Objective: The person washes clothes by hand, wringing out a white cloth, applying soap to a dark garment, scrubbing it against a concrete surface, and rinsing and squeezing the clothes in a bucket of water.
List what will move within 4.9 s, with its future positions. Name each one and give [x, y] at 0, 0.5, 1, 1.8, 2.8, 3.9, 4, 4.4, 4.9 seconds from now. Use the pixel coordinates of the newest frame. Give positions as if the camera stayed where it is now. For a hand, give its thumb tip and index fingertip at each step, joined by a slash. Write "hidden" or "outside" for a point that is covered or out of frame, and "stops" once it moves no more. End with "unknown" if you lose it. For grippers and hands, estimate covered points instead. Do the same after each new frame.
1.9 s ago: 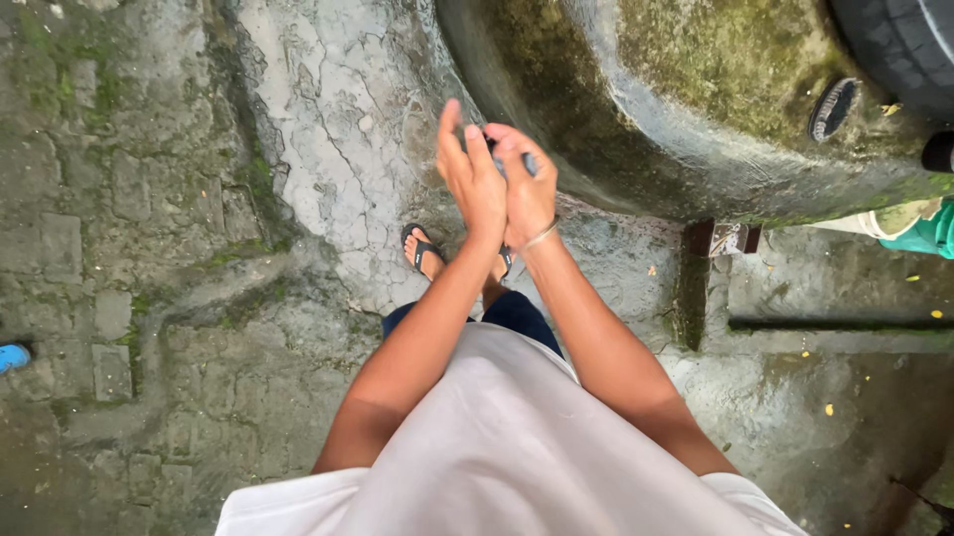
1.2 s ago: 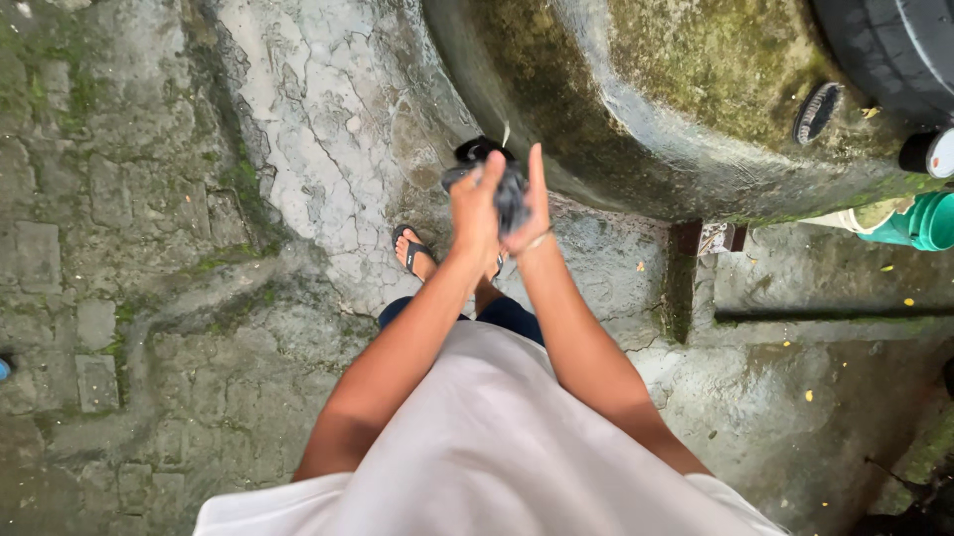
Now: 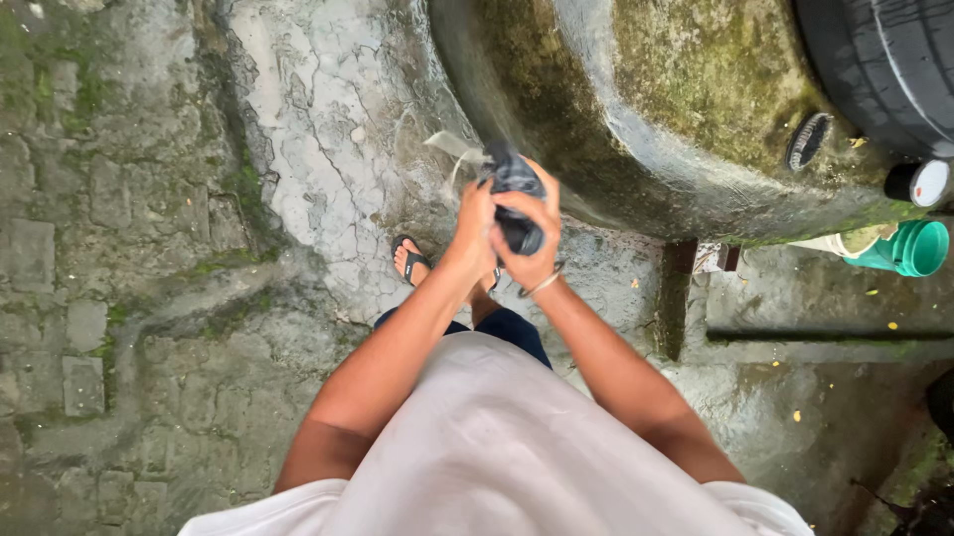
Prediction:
dark grey plaid garment: [513, 197] [529, 165] [508, 172] [513, 124] outside outside outside outside outside
left hand: [495, 173]/[511, 176] [517, 153]/[508, 97] [443, 162]/[429, 138] [520, 62]/[513, 60] outside outside outside outside outside
right hand: [482, 226]/[502, 195] [561, 137]/[551, 118] [528, 143]/[546, 150] [544, 113]/[526, 107] outside outside outside outside outside

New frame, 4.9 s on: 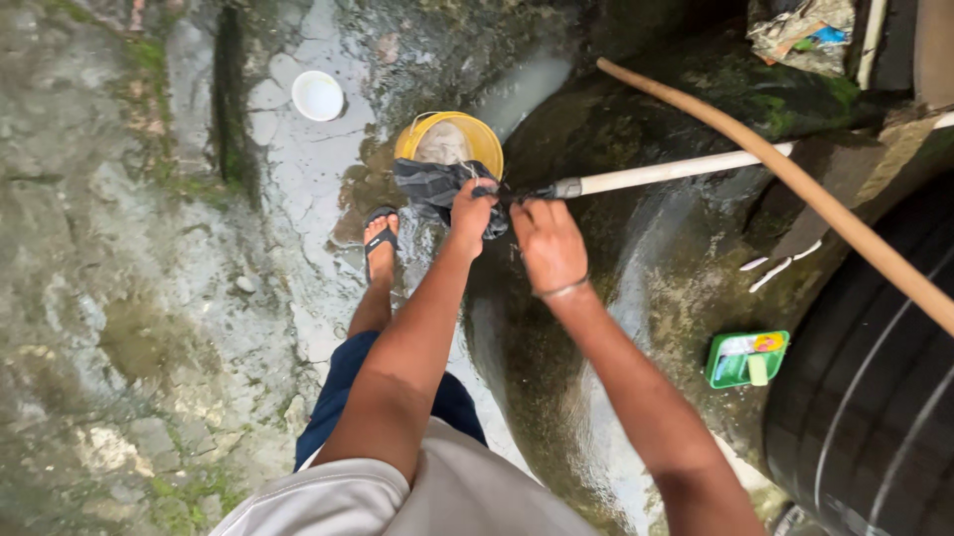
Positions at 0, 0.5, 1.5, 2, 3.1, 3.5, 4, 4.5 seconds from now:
dark grey plaid garment: [437, 186] [349, 251] [381, 362] [458, 377] [569, 465] [505, 484] [506, 478] [508, 473]
black tap handle: [525, 198] [470, 156] [494, 221] stops
left hand: [495, 199]/[494, 185] [349, 248]/[353, 235] [300, 412]/[285, 403] [536, 408]/[552, 365] [562, 478]/[564, 444] [552, 510]/[554, 471] [539, 498]/[530, 455] [499, 439]/[503, 441]
right hand: [525, 226]/[515, 201] [480, 155]/[480, 156] [472, 321]/[437, 308] [550, 386]/[533, 341] [577, 478]/[584, 446] [551, 461]/[522, 433] outside/[542, 487] [496, 495]/[490, 493]

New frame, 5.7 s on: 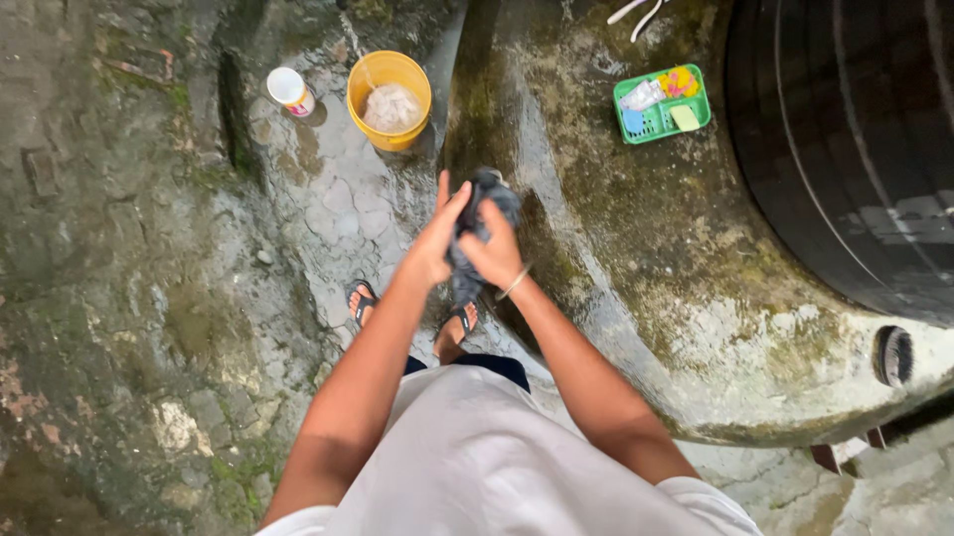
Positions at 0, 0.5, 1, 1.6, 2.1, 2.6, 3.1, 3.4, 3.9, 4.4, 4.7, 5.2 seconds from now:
dark grey plaid garment: [483, 223] [473, 235] [471, 233] [514, 208] [600, 230] [772, 273] [679, 259] [663, 261] [706, 284] [680, 250] [681, 263] [695, 265]
left hand: [458, 194]/[451, 186] [449, 193]/[469, 206] [464, 173]/[462, 196] [502, 168]/[472, 184] [564, 258]/[574, 205] [676, 166]/[705, 141] [646, 120]/[643, 116] [671, 131]/[663, 111] [714, 188]/[710, 195] [693, 291]/[695, 287] [714, 221]/[712, 219] [707, 251]/[704, 246]
right hand: [475, 226]/[471, 217] [482, 191]/[480, 182] [502, 205]/[486, 175] [530, 216]/[523, 205] [601, 228]/[615, 218] [822, 364]/[830, 355] [677, 347]/[716, 324] [666, 345]/[696, 333] [708, 333]/[718, 344] [640, 325]/[687, 330] [637, 330]/[679, 328] [638, 337]/[692, 324]

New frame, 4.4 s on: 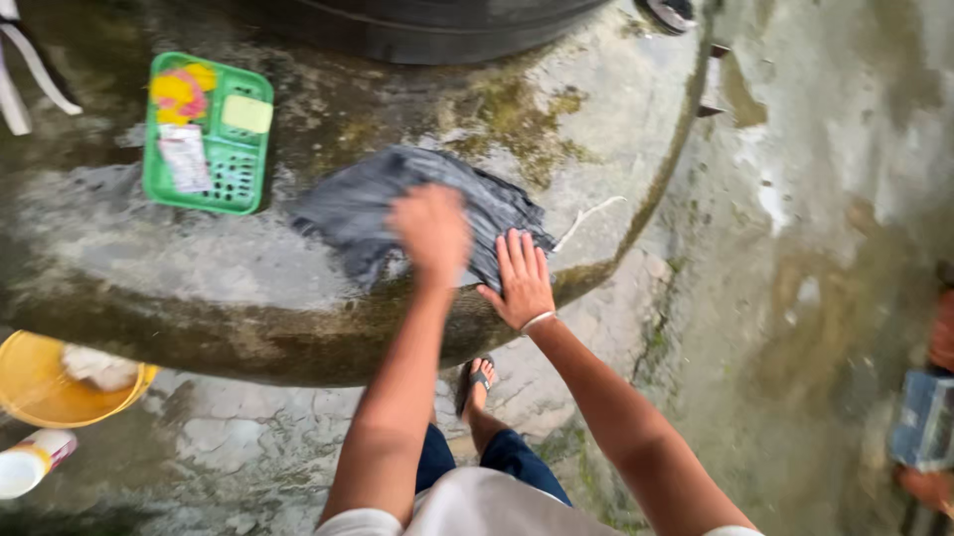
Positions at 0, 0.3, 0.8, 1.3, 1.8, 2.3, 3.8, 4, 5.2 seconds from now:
dark grey plaid garment: [410, 208] [426, 209] [432, 204] [396, 205] [396, 207] [389, 162] [523, 202] [538, 199] [488, 195]
blue soap bar: hidden hidden hidden hidden [332, 282] hidden [243, 162] stops
left hand: [461, 218]/[459, 210] [383, 172]/[379, 176] [419, 187]/[412, 187] [464, 223]/[439, 200] [315, 261]/[299, 247] [477, 195]/[479, 188] [524, 181]/[504, 165] [536, 145]/[534, 153] [465, 184]/[477, 191]
right hand: [478, 288]/[503, 239] [483, 289]/[498, 242] [490, 300]/[497, 236] [505, 270]/[486, 242] [442, 147]/[418, 165] [473, 273]/[504, 211] [546, 165]/[516, 163] [576, 164]/[542, 153] [488, 202]/[468, 167]

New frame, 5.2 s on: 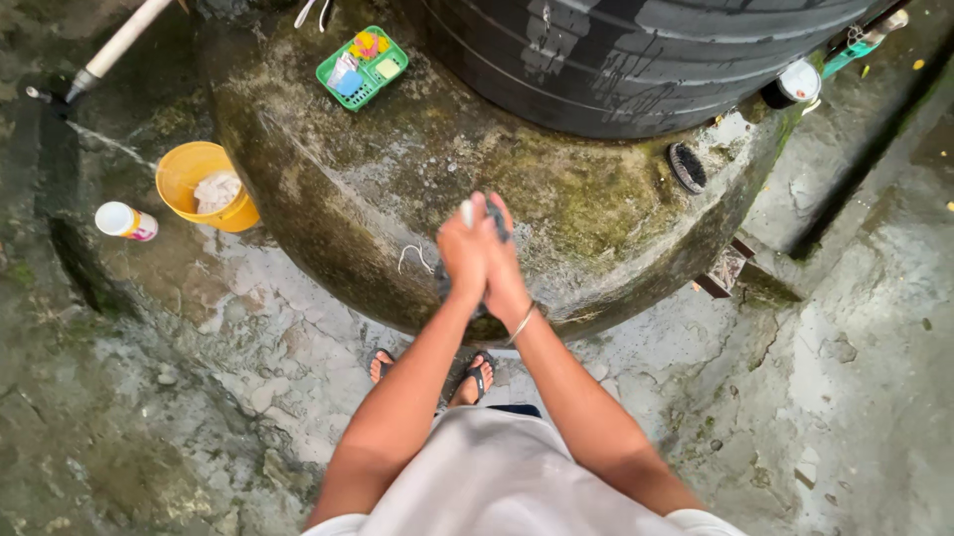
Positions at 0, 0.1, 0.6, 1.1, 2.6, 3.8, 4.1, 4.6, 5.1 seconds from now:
dark grey plaid garment: [492, 226] [451, 258] [407, 255] [438, 242] [639, 362] [696, 396] [691, 380] [702, 405] [693, 439]
left hand: [482, 208]/[488, 223] [502, 231]/[502, 237] [439, 196]/[447, 224] [408, 186]/[420, 203] [699, 335]/[677, 342] [667, 383]/[639, 373] [708, 392]/[700, 387] [689, 359]/[682, 374] [673, 414]/[660, 402]
right hand: [485, 223]/[492, 199] [502, 207]/[491, 193] [461, 238]/[449, 232] [453, 206]/[443, 192] [693, 346]/[671, 326] [739, 381]/[722, 371] [737, 394]/[736, 385] [729, 415]/[707, 399] [710, 369]/[684, 382]

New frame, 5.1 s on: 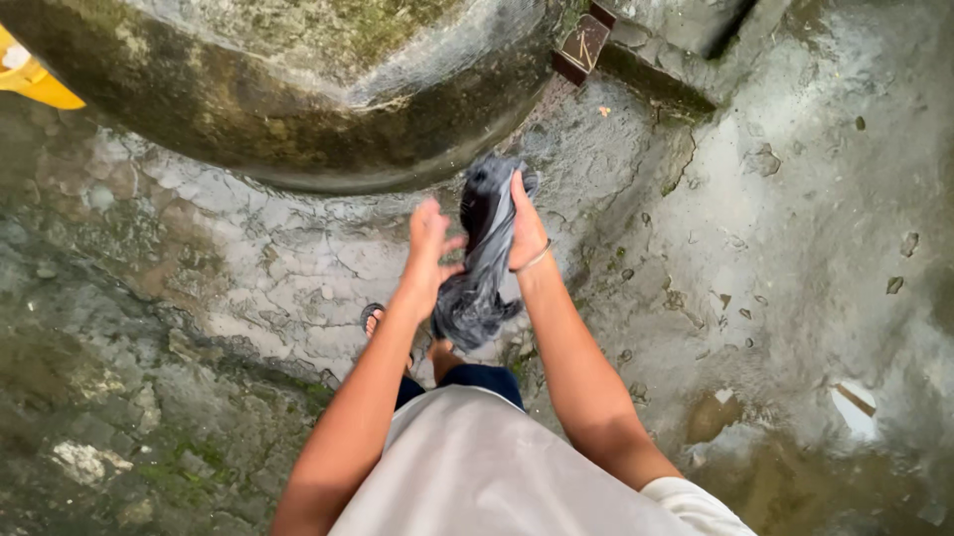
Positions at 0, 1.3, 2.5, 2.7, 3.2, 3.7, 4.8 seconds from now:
dark grey plaid garment: [484, 253] [329, 180] outside outside outside outside outside
left hand: [437, 216]/[435, 207] [296, 159]/[323, 146] outside outside outside outside outside
right hand: [513, 173]/[478, 189] [314, 153]/[303, 152] outside outside outside outside outside

